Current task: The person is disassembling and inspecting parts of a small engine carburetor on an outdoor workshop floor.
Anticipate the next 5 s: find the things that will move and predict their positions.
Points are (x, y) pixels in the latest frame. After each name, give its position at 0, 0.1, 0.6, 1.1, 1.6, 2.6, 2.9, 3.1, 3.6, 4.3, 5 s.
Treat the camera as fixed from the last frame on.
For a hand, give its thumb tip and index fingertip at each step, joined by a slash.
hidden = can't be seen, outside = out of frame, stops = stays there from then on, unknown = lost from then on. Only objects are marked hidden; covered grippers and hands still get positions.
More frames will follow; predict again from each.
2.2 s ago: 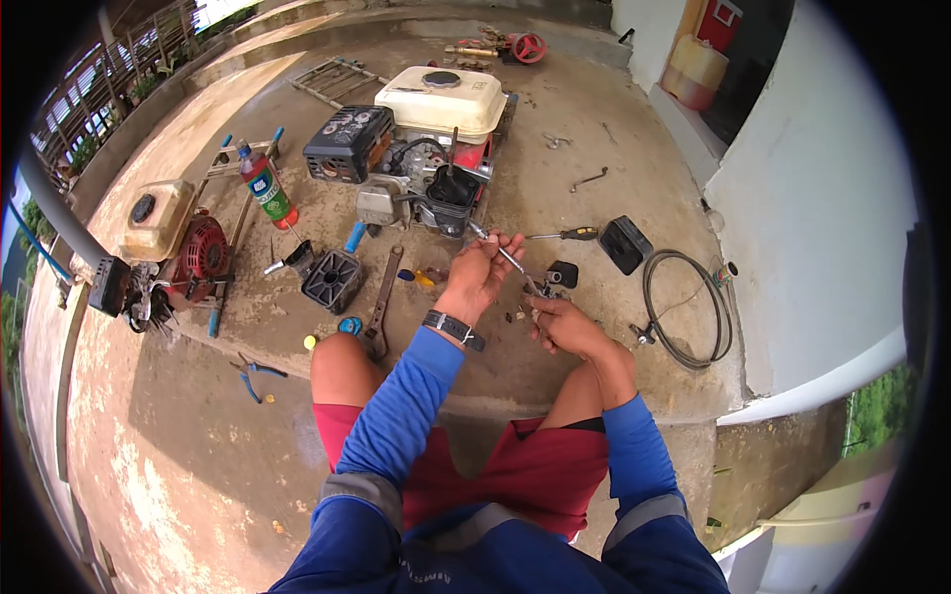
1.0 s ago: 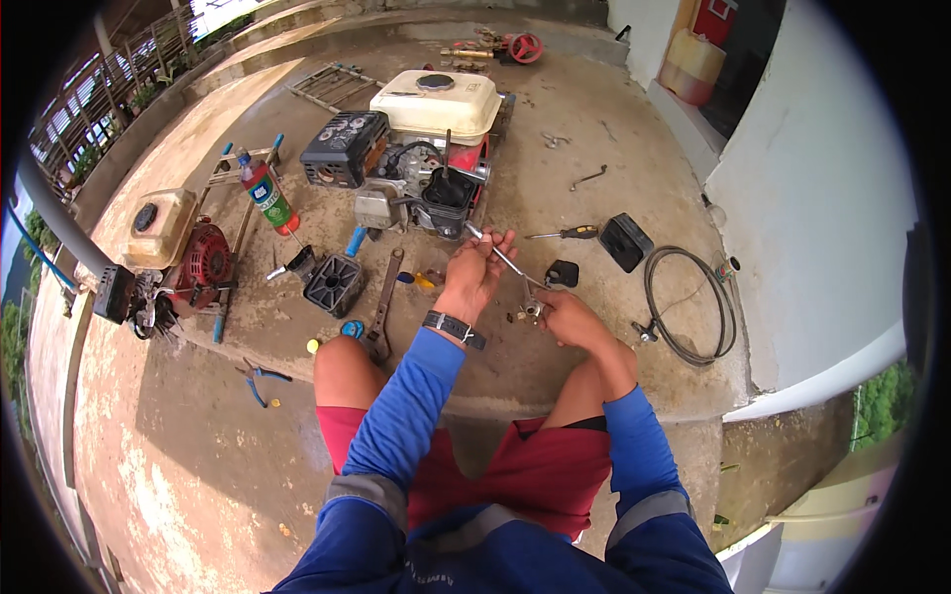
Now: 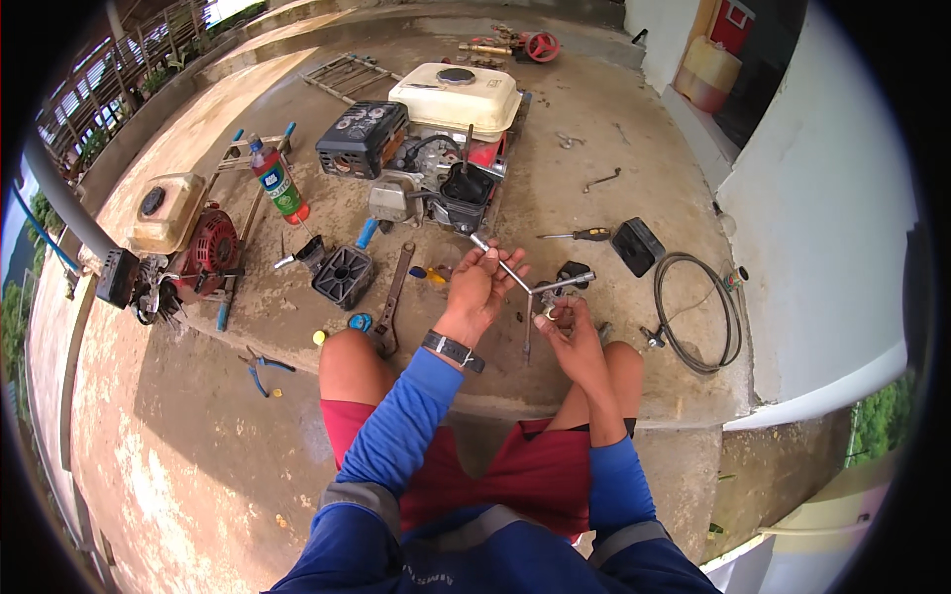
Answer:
Y-shaped socket wrench: (530, 291) (524, 293) (522, 291) (522, 286) (523, 287) (514, 292) (510, 346) (499, 348) (493, 353) stops
left hand: (494, 244)/(498, 238) (488, 244)/(492, 239) (487, 241)/(490, 238) (489, 237)/(490, 236) (490, 244)/(495, 237) (481, 247)/(488, 237) (487, 303)/(488, 295) (478, 310)/(472, 304) (463, 249)/(460, 251) (443, 224)/(453, 232) (438, 222)/(450, 229)
right hand: (544, 315)/(550, 299) (541, 302)/(541, 293) (541, 275)/(527, 283) (526, 284)/(522, 282) (527, 338)/(509, 325) (550, 300)/(534, 266) (529, 244)/(521, 244) (493, 220)/(491, 228) (484, 217)/(486, 222) (479, 216)/(482, 215) (483, 215)/(483, 214)

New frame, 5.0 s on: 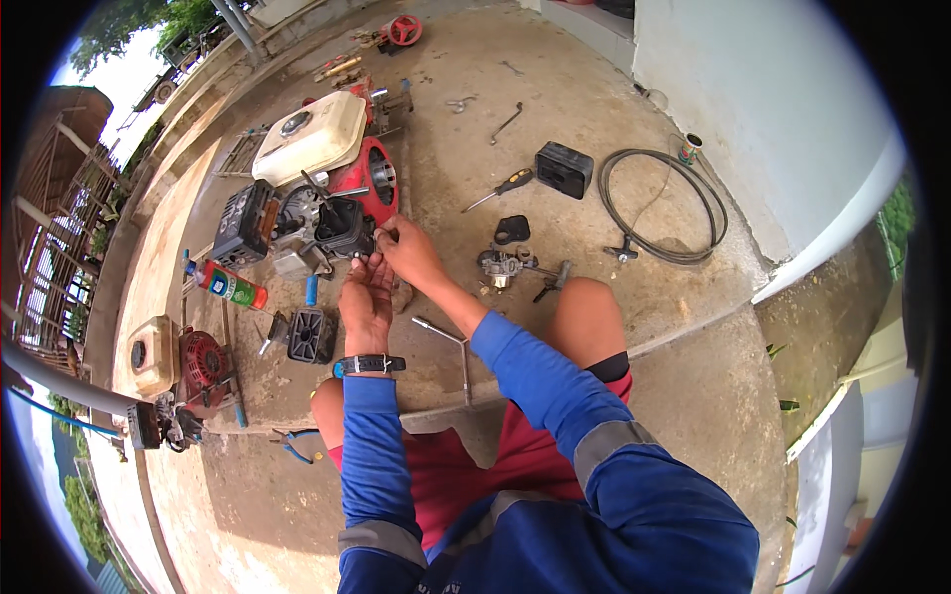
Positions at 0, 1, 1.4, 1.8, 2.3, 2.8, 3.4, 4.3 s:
left hand: (350, 254)/(364, 253) (352, 253)/(368, 253) (364, 250)/(376, 248) (362, 250)/(374, 250) (367, 256)/(382, 257) (271, 360)/(278, 355) (290, 378)/(286, 375) (288, 318)/(278, 321)
right hand: (381, 228)/(384, 226) (381, 228)/(388, 231) (386, 224)/(390, 224) (453, 269)/(454, 264) (454, 275)/(455, 269) (377, 243)/(390, 246) (395, 239)/(406, 238) (390, 243)/(400, 237)

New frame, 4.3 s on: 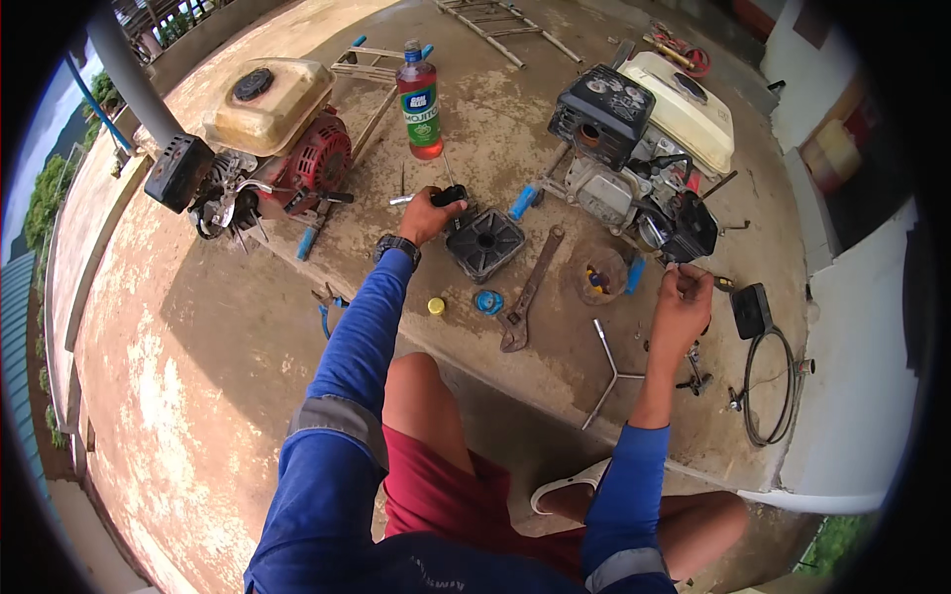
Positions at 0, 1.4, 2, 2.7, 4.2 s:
black plastic intake elbow with rod: (449, 198) (420, 250) (422, 250) (421, 251) (437, 256)
left hand: (466, 200)/(438, 188) (411, 268)/(400, 245) (411, 265)/(401, 243) (410, 266)/(400, 244) (645, 220)/(652, 200)
right hand: (673, 265)/(681, 268) (676, 266)/(675, 270) (671, 269)/(671, 272) (619, 319)/(626, 314) (658, 241)/(704, 213)

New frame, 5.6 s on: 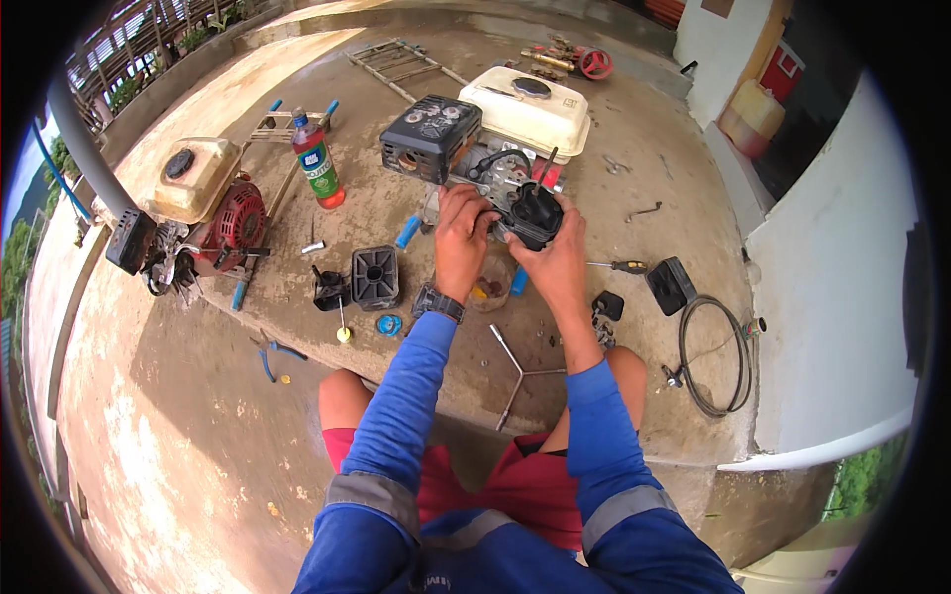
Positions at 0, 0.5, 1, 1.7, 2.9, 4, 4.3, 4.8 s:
black air filter base with long stud: (533, 214) (532, 213) (532, 215) (550, 229) (638, 295) (482, 356) (464, 365) (460, 372)
left hand: (492, 213)/(488, 203) (489, 214)/(485, 204) (489, 214)/(483, 204) (499, 211)/(488, 203) (488, 232)/(481, 206) (469, 402)/(437, 347) (458, 403)/(437, 370) (463, 412)/(443, 387)
right hand: (511, 233)/(559, 192) (509, 233)/(556, 195) (509, 236)/(557, 199) (526, 242)/(578, 213) (665, 332)/(626, 238) (507, 375)/(528, 333) (493, 378)/(500, 350) (476, 405)/(474, 380)

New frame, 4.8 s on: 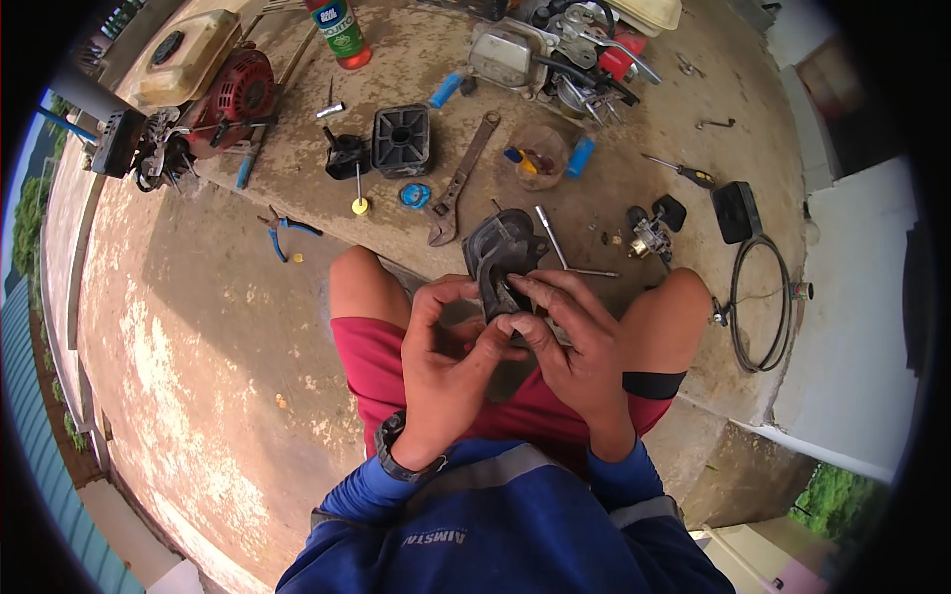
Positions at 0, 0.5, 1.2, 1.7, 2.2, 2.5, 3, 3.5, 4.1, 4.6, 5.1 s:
black air filter base with long stud: (504, 267) (498, 270) (494, 255) (487, 262) (492, 251) (499, 249) (508, 249) (512, 248) (507, 249) stops
left hand: (500, 320)/(478, 284) (506, 330)/(478, 293) (474, 280)/(468, 272) (464, 274)/(460, 270) (473, 268)/(467, 262) (486, 267)/(468, 252) (489, 269)/(475, 259) stops
right hand: (518, 313)/(520, 280) (517, 307)/(518, 286) (491, 306)/(492, 279) (483, 332)/(487, 309) (490, 336)/(495, 310) (490, 338)/(493, 307) (489, 342)/(497, 312) (491, 344)/(497, 313) (486, 342)/(493, 311) (482, 344)/(489, 314) (479, 344)/(488, 318)

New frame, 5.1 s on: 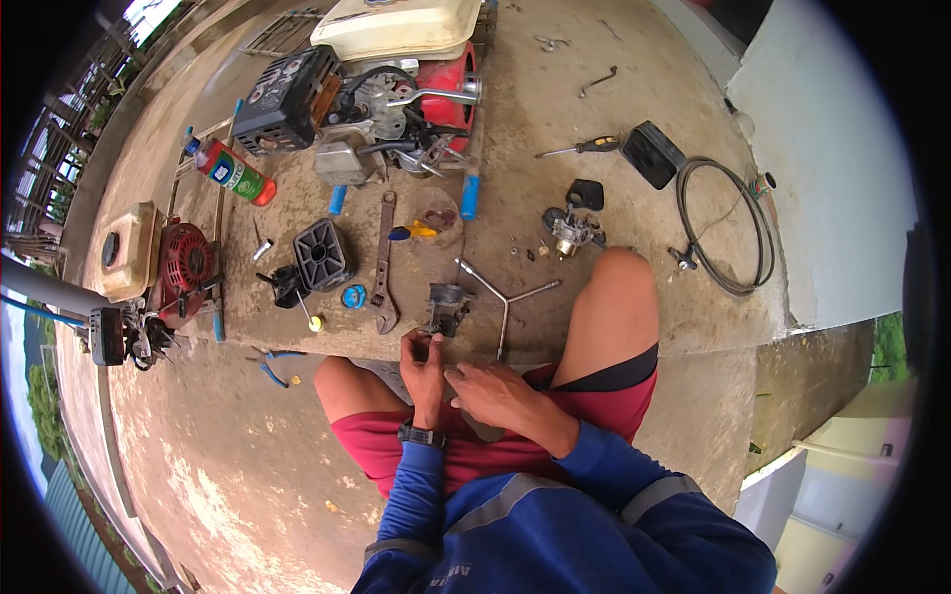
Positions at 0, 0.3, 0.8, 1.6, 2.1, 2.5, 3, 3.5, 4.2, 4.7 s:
small dark carburetor gasket: hidden hidden hidden hidden hidden hidden (602, 232) (617, 216) (633, 216) (639, 207)
right hand: (457, 400)/(456, 375) (456, 396)/(458, 379) (456, 392)/(457, 380) (453, 402)/(455, 377) (539, 280)/(534, 260) (619, 226)/(617, 216) (594, 241)/(596, 219) (613, 215)/(619, 206) (631, 215)/(629, 205) (644, 197)/(634, 187)

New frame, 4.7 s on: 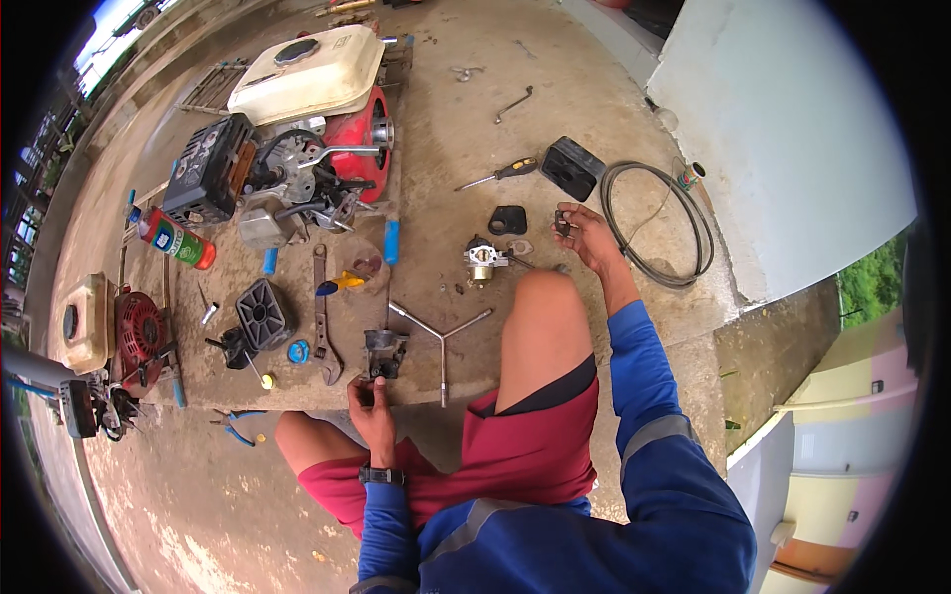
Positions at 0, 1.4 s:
right hand: (566, 213)/(556, 204) (473, 262)/(473, 223)

